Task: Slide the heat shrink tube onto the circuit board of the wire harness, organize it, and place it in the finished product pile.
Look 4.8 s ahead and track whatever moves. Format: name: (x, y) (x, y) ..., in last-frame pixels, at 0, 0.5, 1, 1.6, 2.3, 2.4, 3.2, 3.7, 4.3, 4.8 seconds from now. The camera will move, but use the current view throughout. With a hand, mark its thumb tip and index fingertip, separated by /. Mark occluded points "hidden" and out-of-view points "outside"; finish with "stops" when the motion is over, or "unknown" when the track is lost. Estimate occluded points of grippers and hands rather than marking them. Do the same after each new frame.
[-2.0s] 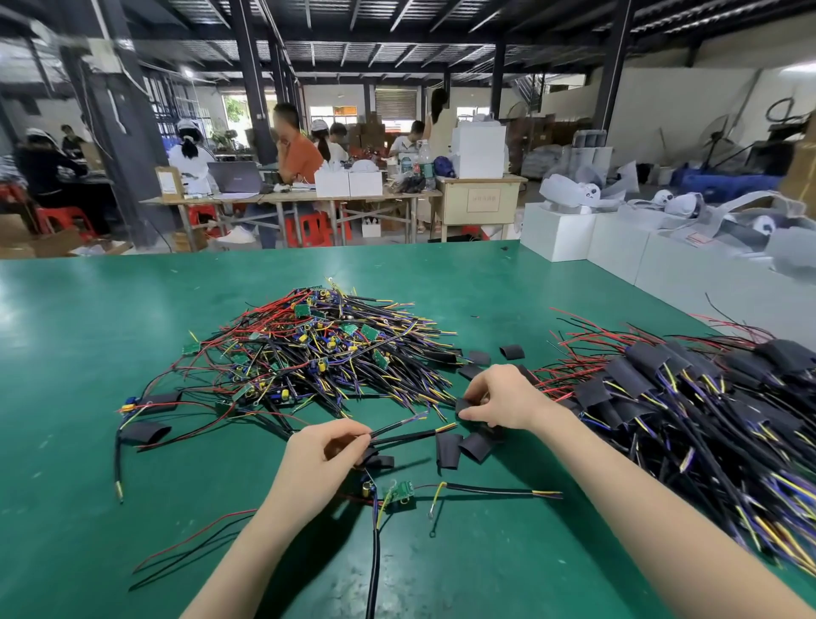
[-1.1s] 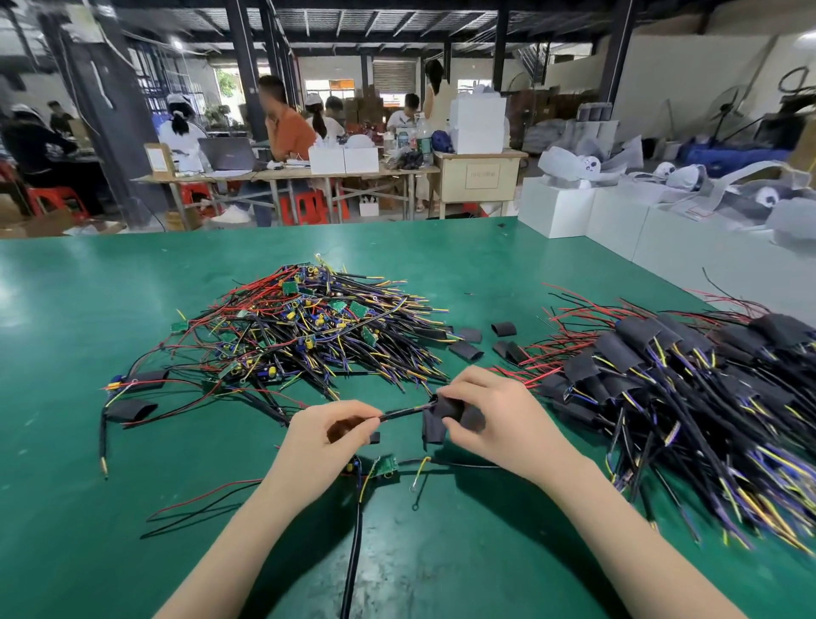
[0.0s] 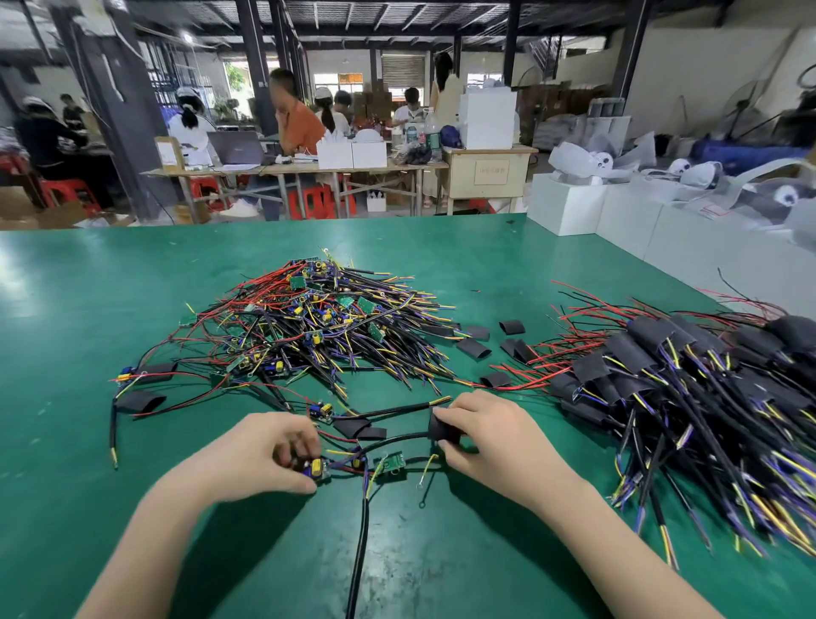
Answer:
wire harness with circuit board: (318, 468) (391, 424) (398, 429) (400, 425) (398, 427) (400, 428) (682, 330) stops
black heat shrink tube: (444, 426) (420, 423) (417, 429) (414, 422) (398, 427) (400, 428) (678, 326) (676, 320) stops
wire harness with circuit board: hidden hidden hidden hidden hidden hidden hidden hidden (306, 340) (310, 364)
black heat shrink tube: (469, 420) (469, 420) (469, 420) (469, 420) (469, 420) (469, 420) (469, 420) (469, 420) (471, 434) (484, 411)
left hand: (317, 493)/(318, 460) (390, 438)/(393, 418) (391, 445)/(401, 402) (382, 443)/(387, 418) (379, 447)/(380, 406) (380, 448)/(383, 404) (362, 415)/(372, 401) (319, 403)/(330, 395) (321, 349)/(317, 321) (338, 361)/(341, 362)
right hand: (441, 445)/(438, 428) (420, 438)/(411, 405) (419, 445)/(409, 416) (410, 453)/(411, 414) (414, 432)/(404, 392) (416, 433)/(406, 392) (681, 334)/(700, 323) (476, 412)/(464, 383) (463, 441)/(470, 431) (477, 420)/(480, 408)

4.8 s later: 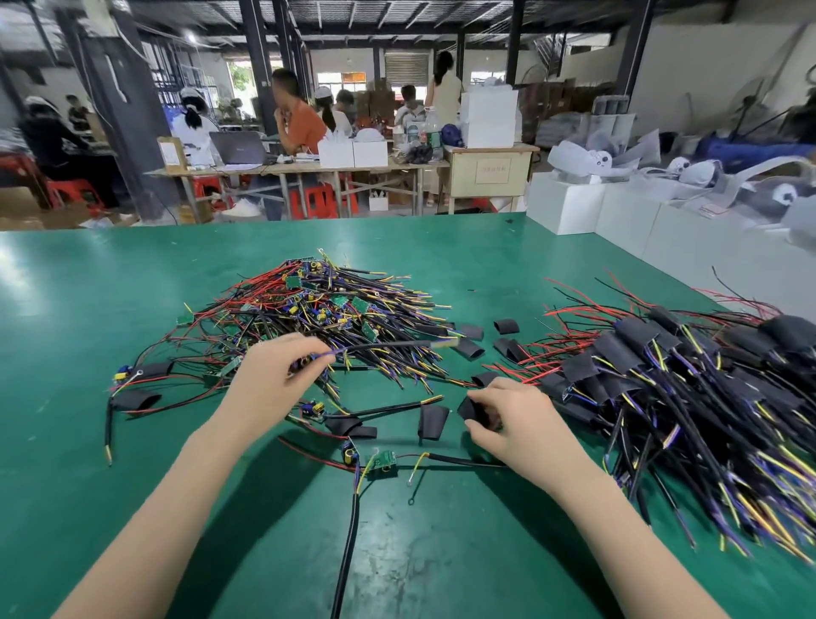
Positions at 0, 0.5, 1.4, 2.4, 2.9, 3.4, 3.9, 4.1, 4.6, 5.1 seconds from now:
wire harness with circuit board: (301, 362) (303, 418) (300, 424) (324, 434) (358, 442) (381, 434) (388, 435) (391, 439) (401, 443) (407, 445)
black heat shrink tube: (473, 410) (471, 402) (465, 403) (450, 419) (430, 432) (416, 431) (407, 436) (408, 440) stops
left hand: (329, 359)/(332, 361) (337, 414)/(339, 423) (326, 418)/(327, 429) (361, 436)/(353, 451) (361, 468)/(363, 425) (379, 448)/(382, 428) (386, 451)/(384, 420) (385, 460)/(384, 426) (388, 454)/(394, 419) (387, 448)/(389, 420)
right hand: (466, 418)/(470, 407) (471, 415)/(465, 396) (472, 418)/(456, 393) (454, 432)/(445, 412) (425, 442)/(419, 420) (412, 443)/(400, 413) (405, 449)/(391, 420) (407, 450)/(392, 421) (404, 460)/(399, 425) (401, 462)/(393, 430)

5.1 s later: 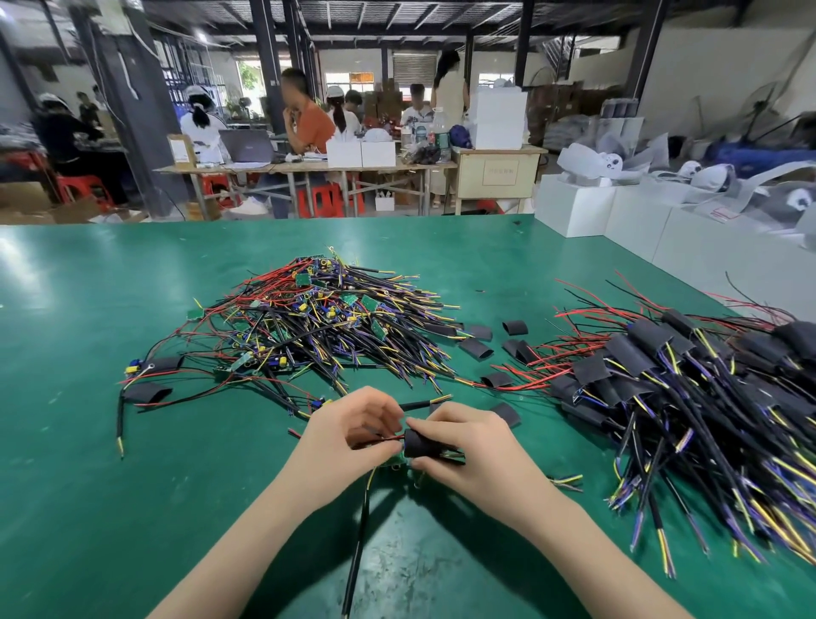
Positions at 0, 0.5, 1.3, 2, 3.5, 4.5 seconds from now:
wire harness with circuit board: (418, 443) (666, 307) (678, 326) stops
black heat shrink tube: (423, 443) (664, 304) (675, 322) stops
wire harness with circuit board: hidden hidden (292, 348) (260, 325) (322, 430) (334, 426)
black heat shrink tube: (505, 415) (505, 415) (495, 416) (504, 435) (488, 419) (477, 421)
left hand: (397, 445)/(400, 418) (382, 419)/(391, 399) (314, 347)/(310, 319) (311, 269)/(316, 251) (339, 445)/(342, 432) (354, 439)/(363, 414)
right hand: (411, 460)/(404, 428) (649, 312)/(666, 305) (483, 414)/(482, 402) (493, 442)/(495, 424) (491, 436)/(479, 412) (476, 437)/(468, 414)

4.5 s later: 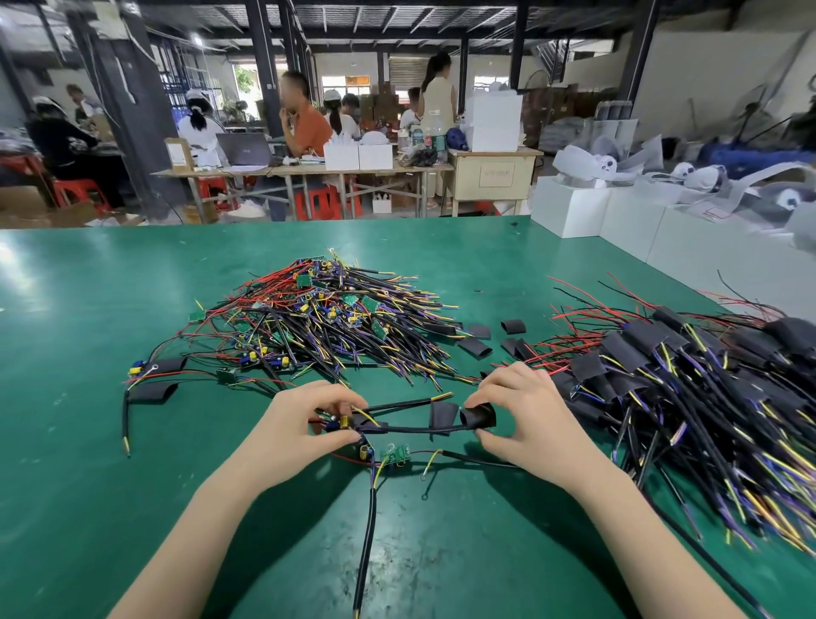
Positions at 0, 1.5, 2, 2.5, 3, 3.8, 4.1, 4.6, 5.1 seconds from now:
wire harness with circuit board: (338, 422) (410, 427) (410, 426) (415, 426) (424, 430) (578, 381) (586, 369) hidden hidden
black heat shrink tube: (478, 416) (437, 424) (438, 430) (437, 428) (429, 430) (578, 376) (586, 368) hidden hidden
black heat shrink tube: (495, 376) (495, 376) (495, 376) (495, 376) (495, 376) (495, 376) (495, 376) (489, 370) (442, 365)
left hand: (358, 436)/(366, 411) (410, 438)/(414, 403) (409, 438)/(406, 403) (411, 436)/(411, 403) (403, 438)/(405, 421) (377, 411)/(388, 402) (351, 405)/(364, 399) (353, 395)/(361, 399) (313, 375)/(338, 359)
right hand: (477, 433)/(469, 411) (429, 439)/(426, 408) (428, 446)/(420, 416) (425, 445)/(423, 411) (421, 446)/(417, 414) (550, 402)/(555, 389) (507, 361)/(498, 357) (493, 376)/(499, 370) (442, 373)/(446, 360)

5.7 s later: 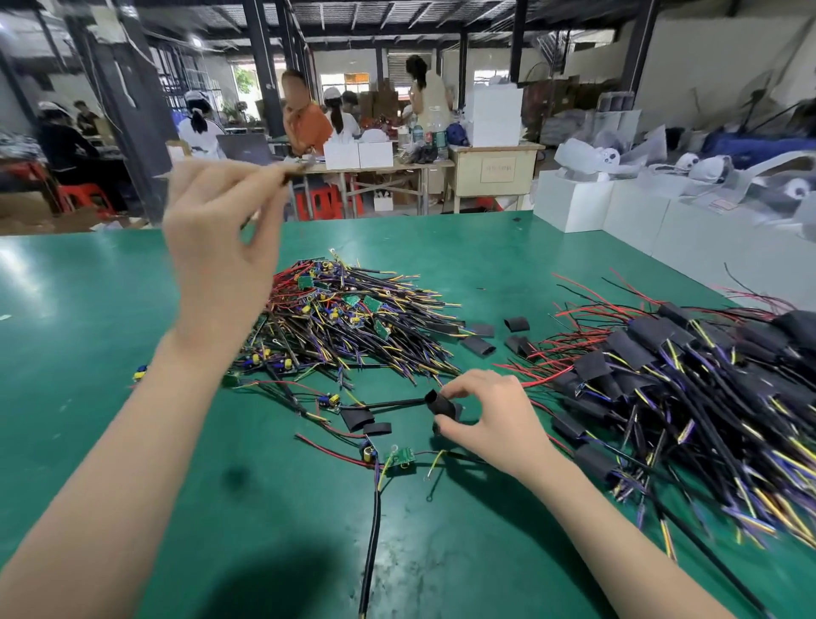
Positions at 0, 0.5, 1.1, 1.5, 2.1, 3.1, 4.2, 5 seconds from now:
wire harness with circuit board: (210, 204) (297, 464) (333, 458) (367, 440) (383, 410) (403, 395) (409, 404) (410, 408)
black heat shrink tube: (441, 405) (462, 410) (445, 425) (470, 417) (451, 424) (439, 412) stops
left hand: (275, 178)/(281, 158) (406, 418)/(424, 408) (427, 447)/(438, 373) (366, 457)/(352, 427) (379, 414)/(378, 407) (395, 401)/(397, 401) (398, 408)/(403, 401) (399, 414)/(404, 407)
right hand: (439, 419)/(441, 404) (461, 424)/(453, 407) (445, 434)/(438, 425) (466, 419)/(464, 408) (467, 428)/(462, 414) (425, 431)/(427, 391) (437, 426)/(432, 389) (433, 428)/(429, 395)

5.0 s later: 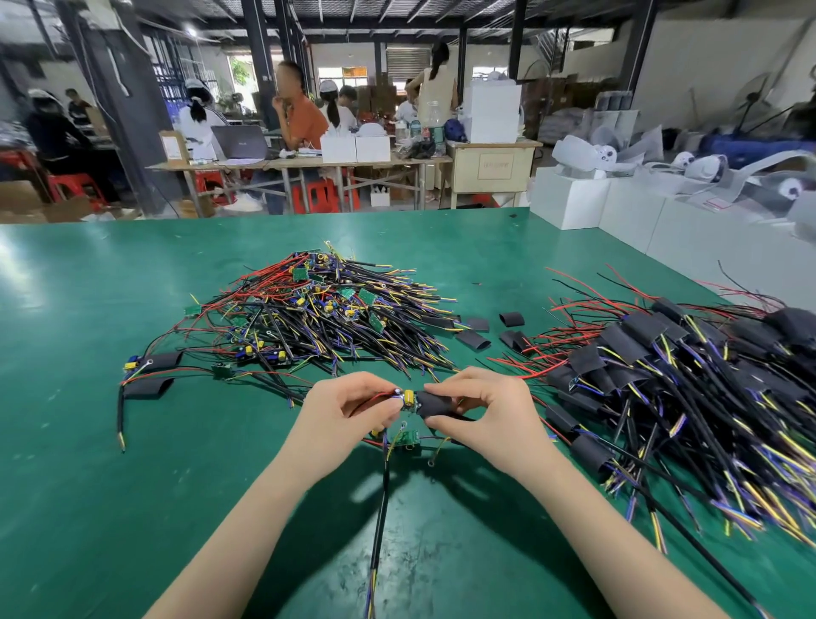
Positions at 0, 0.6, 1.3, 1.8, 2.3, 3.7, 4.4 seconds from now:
wire harness with circuit board: (404, 400) (406, 400) (413, 407) (412, 403) (415, 403) (439, 385) hidden
black heat shrink tube: (433, 405) (431, 405) (431, 412) (424, 403) (419, 403) (440, 385) hidden
left hand: (393, 406)/(398, 399) (396, 408)/(399, 397) (407, 421)/(410, 405) (393, 410)/(389, 402) (399, 415)/(391, 408) (403, 408)/(402, 390) (374, 396)/(382, 392)
right hand: (427, 419)/(423, 387) (422, 422)/(421, 387) (420, 429)/(413, 395) (427, 424)/(414, 397) (417, 414)/(422, 393) (448, 387)/(441, 360) (477, 331)/(488, 328)

